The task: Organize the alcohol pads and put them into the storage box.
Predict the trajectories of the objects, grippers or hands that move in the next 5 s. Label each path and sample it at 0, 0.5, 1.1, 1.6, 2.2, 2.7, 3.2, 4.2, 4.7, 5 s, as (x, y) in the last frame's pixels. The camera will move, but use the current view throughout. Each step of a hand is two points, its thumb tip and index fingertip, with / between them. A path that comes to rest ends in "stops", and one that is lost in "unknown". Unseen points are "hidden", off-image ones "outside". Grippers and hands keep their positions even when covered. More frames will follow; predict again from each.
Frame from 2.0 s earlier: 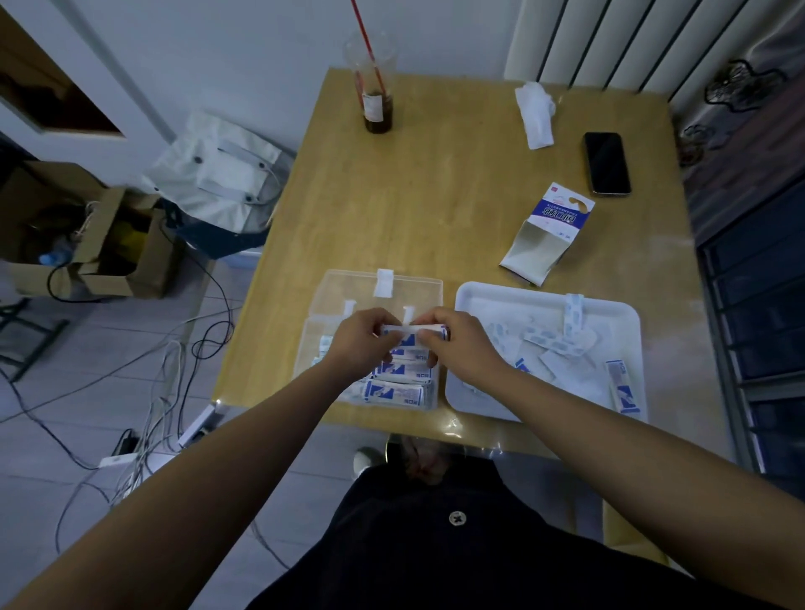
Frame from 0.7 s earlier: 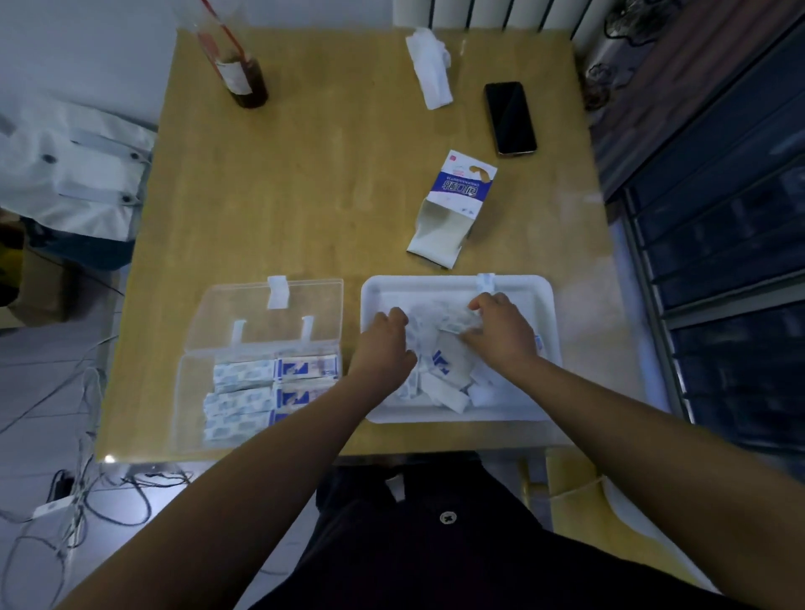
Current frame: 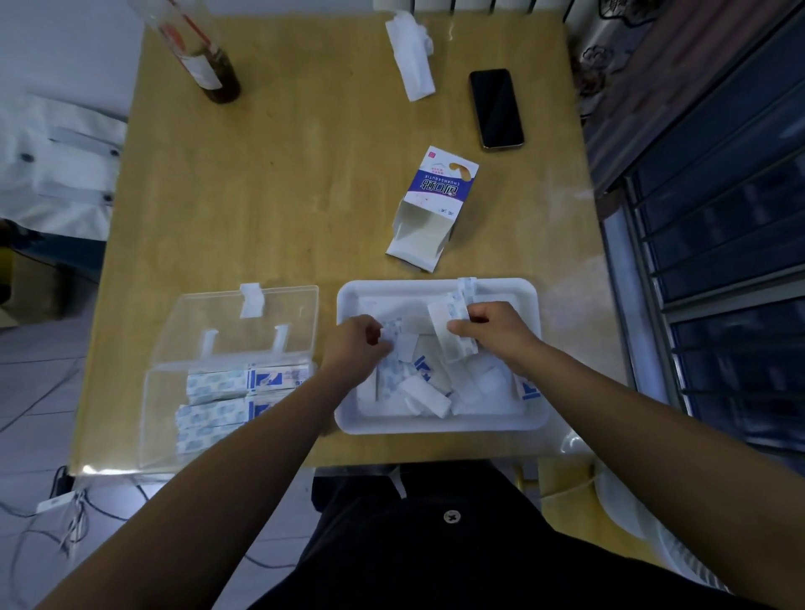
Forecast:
stack of pale blue patterned packets: (391, 346) (388, 340) (410, 334) (388, 335) (376, 329) (385, 345) (373, 343) (391, 335) (403, 326) (405, 326)
left hand: (387, 341)/(381, 337) (382, 332)/(379, 333) (420, 325)/(429, 329) (392, 314)/(405, 317) (382, 310)/(391, 324) (395, 334)/(405, 335) (384, 335)/(396, 334) (405, 349)/(399, 353) (423, 347)/(400, 339) (415, 343)/(403, 341)
right hand: (447, 325)/(455, 330) (445, 324)/(449, 310) (403, 348)/(410, 350) (455, 298)/(458, 304) (409, 356)/(439, 331) (433, 348)/(443, 350) (424, 350)/(452, 357) (421, 340)/(409, 327) (457, 329)/(443, 317) (459, 325)/(456, 307)

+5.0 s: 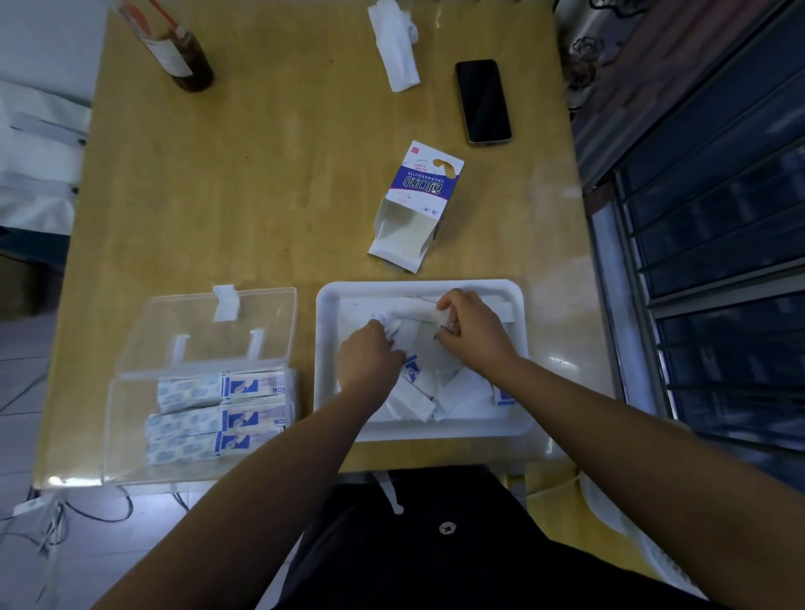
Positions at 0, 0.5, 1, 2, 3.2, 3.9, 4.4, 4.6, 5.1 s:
stack of pale blue patterned packets: (387, 330) (381, 329) (376, 317) (346, 360) (368, 365) (341, 359) (354, 350) stops
left hand: (398, 346)/(385, 344) (390, 343)/(377, 309) (397, 323)/(384, 332) (353, 357)/(367, 367) (386, 345)/(385, 358) (354, 357)/(365, 362) (369, 356)/(377, 362) (394, 350)/(387, 371) (387, 370)/(373, 366)
right hand: (444, 328)/(441, 309) (411, 354)/(407, 316) (394, 334)/(403, 339) (425, 398)/(426, 396) (383, 378)/(386, 373) (422, 395)/(413, 376) (425, 384)/(424, 383) (427, 369)/(420, 372) (406, 369)/(403, 361)

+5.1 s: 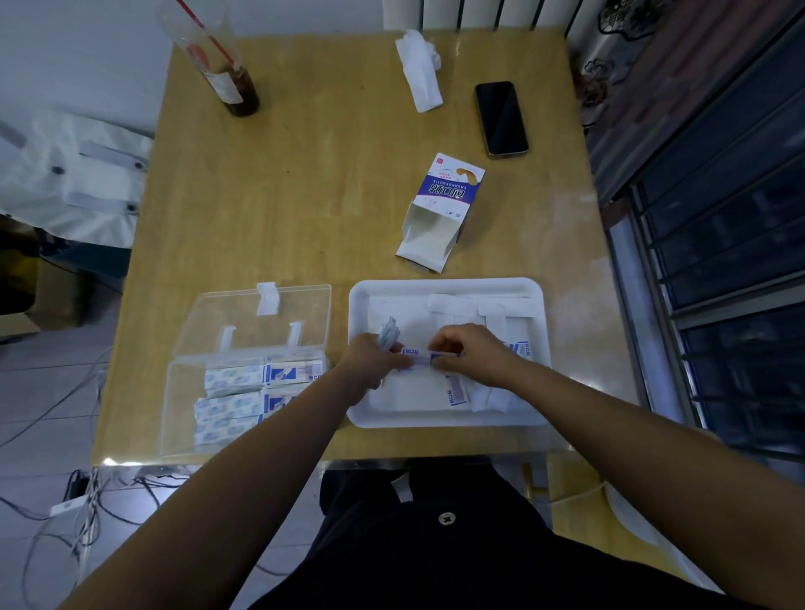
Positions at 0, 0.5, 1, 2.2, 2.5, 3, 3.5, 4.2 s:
stack of pale blue patterned packets: (387, 337) (386, 327) (392, 320) (411, 329) (418, 343) (415, 330) (326, 332) (238, 377)
left hand: (414, 360)/(401, 356) (401, 324)/(403, 333) (406, 318)/(409, 326) (389, 333)/(391, 338) (388, 344)/(386, 333) (393, 329)/(390, 327) (296, 343)/(294, 351) (176, 381)/(173, 383)
right hand: (432, 360)/(430, 352) (450, 323)/(467, 297) (447, 325)/(456, 302) (428, 326)/(432, 329) (444, 346)/(436, 339) (437, 329)/(431, 329) (342, 330)/(326, 325) (240, 384)/(250, 376)

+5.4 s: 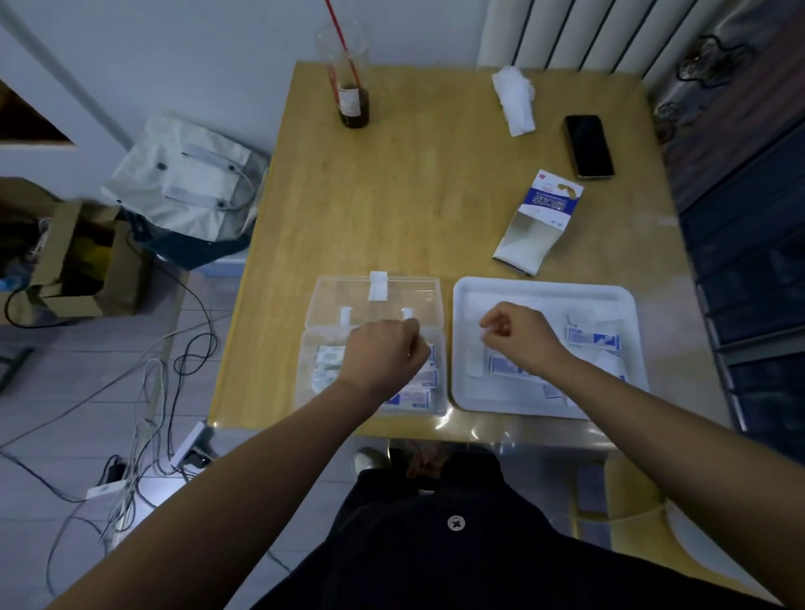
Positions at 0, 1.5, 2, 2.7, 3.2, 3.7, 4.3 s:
stack of blue and white packets: (506, 366) (548, 381) (550, 377) (545, 366) (566, 325) (539, 337) (530, 339)
left hand: (417, 334)/(404, 348) (531, 358)/(531, 360) (526, 357)/(539, 346) (526, 361)/(522, 346) (575, 329)/(567, 328) (539, 328)/(555, 333) (531, 332)/(546, 337)
right hand: (484, 334)/(486, 330) (604, 354)/(592, 346) (601, 344)/(599, 334) (555, 382)/(555, 350) (561, 344)/(586, 358) (602, 400)/(607, 356) (585, 354)/(575, 330)

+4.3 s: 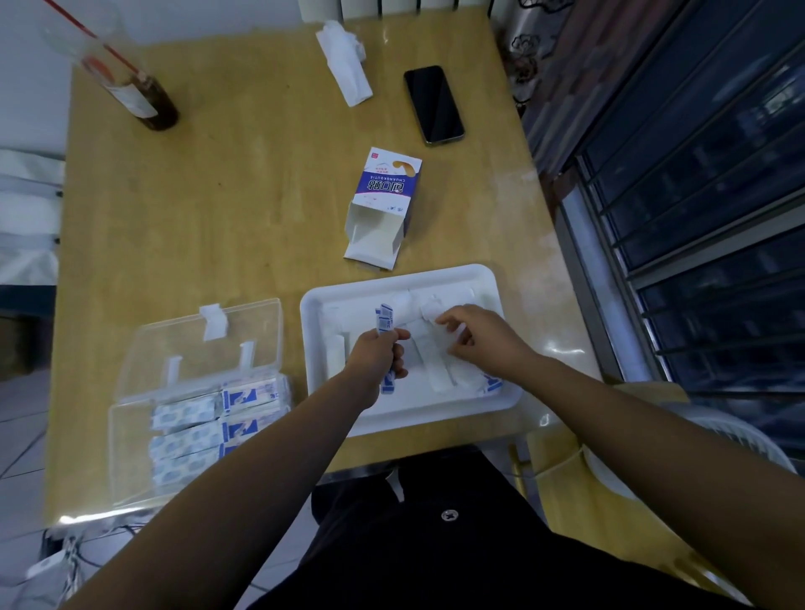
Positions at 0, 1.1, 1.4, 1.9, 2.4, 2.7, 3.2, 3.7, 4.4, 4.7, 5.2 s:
stack of blue and white packets: (386, 348) (398, 350) (392, 354) (392, 356) (370, 326) (305, 343) (243, 394) stops
loose bunch of mixed white packets: hidden (388, 367) (388, 367) (388, 367) (388, 367) (388, 367) (388, 367) (388, 367) (366, 376) (396, 353) (401, 347)
left hand: (392, 336)/(406, 339) (412, 333)/(425, 349) (391, 356)/(394, 377) (374, 377)/(371, 344) (342, 330)/(343, 328) (277, 346)/(279, 352) (207, 399)/(214, 418) (229, 401)/(191, 404) (345, 352)/(346, 334) (379, 357)/(371, 337) (371, 336)/(360, 309)
right hand: (450, 348)/(439, 323) (405, 332)/(414, 328) (395, 350)/(396, 346) (407, 359)/(400, 346) (377, 322)/(373, 327) (306, 341)/(303, 344) (265, 370)/(284, 351) (287, 360)/(297, 364) (392, 368)/(368, 341) (435, 347)/(434, 301) (439, 340)/(442, 303)

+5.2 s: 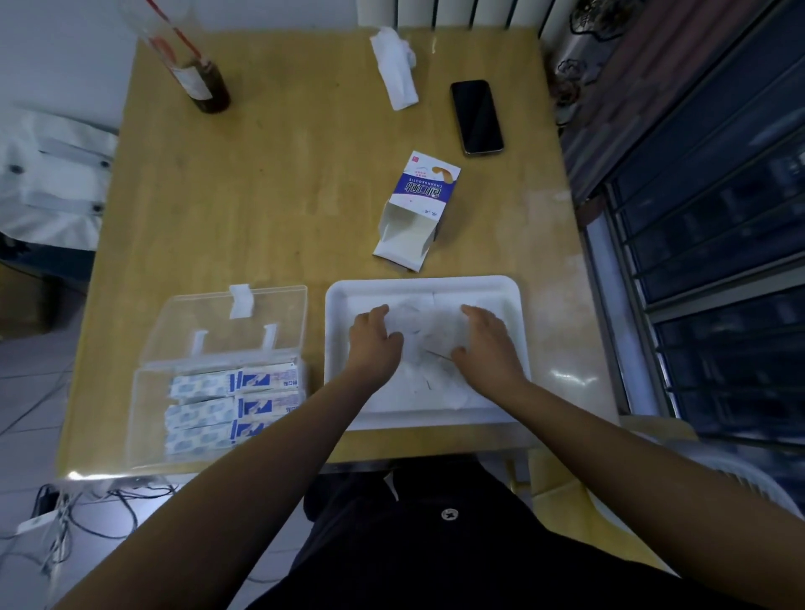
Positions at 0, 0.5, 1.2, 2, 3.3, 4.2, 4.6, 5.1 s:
loose bunch of mixed white packets: (428, 345) (429, 343) (420, 318) (427, 328) (416, 320) (402, 347) (409, 337) (404, 336)
left hand: (392, 333)/(383, 306) (400, 338)/(392, 314) (407, 362)/(396, 305) (417, 351)/(421, 305) (416, 343)/(409, 327) (420, 342)/(408, 354) (393, 336)/(381, 342) (394, 361)/(376, 328)
right hand: (458, 345)/(464, 310) (438, 398)/(459, 344) (423, 352)/(444, 296) (421, 360)/(437, 317) (419, 338)/(425, 334) (418, 343)/(417, 333) (454, 341)/(447, 312) (424, 337)/(425, 312)

